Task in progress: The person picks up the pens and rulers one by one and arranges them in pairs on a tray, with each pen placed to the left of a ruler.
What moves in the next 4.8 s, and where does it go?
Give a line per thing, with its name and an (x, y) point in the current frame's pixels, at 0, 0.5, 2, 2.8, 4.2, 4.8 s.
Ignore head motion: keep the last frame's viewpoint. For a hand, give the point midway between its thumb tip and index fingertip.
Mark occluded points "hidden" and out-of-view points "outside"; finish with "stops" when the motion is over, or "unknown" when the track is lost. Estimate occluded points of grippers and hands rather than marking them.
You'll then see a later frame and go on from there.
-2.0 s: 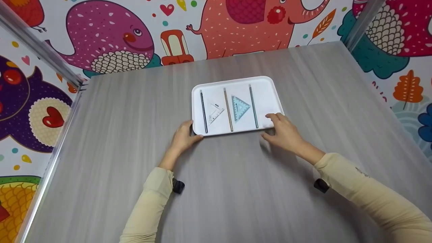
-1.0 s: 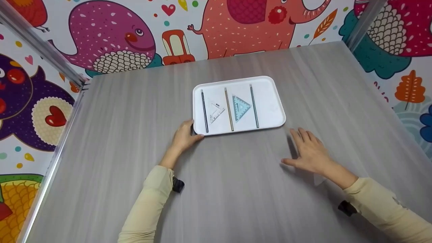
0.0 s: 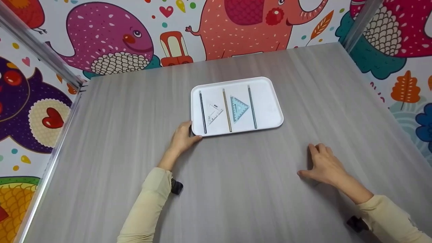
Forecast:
clear plastic triangle ruler: (317, 177) (317, 177) (315, 167) (317, 172) (302, 160) (293, 153)
right hand: (306, 161) (311, 164) (315, 173) (318, 174) (305, 152) (296, 144)

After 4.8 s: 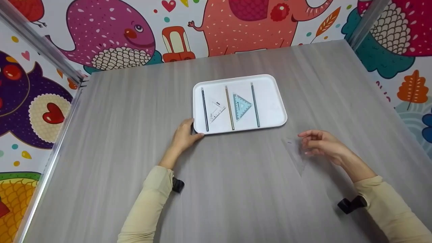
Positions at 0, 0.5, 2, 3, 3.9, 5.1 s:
clear plastic triangle ruler: (297, 153) (292, 147) (279, 121) (274, 113) (273, 111) (271, 109)
right hand: (300, 143) (294, 137) (287, 115) (282, 109) (279, 108) (278, 106)

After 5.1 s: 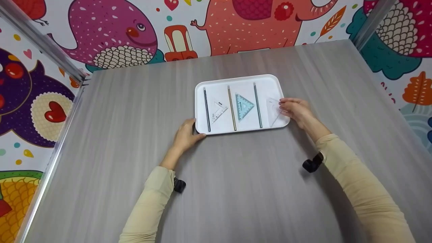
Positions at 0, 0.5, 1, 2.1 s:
clear plastic triangle ruler: (274, 110) (273, 108) (272, 106) (267, 104)
right hand: (281, 106) (279, 105) (278, 102) (272, 99)

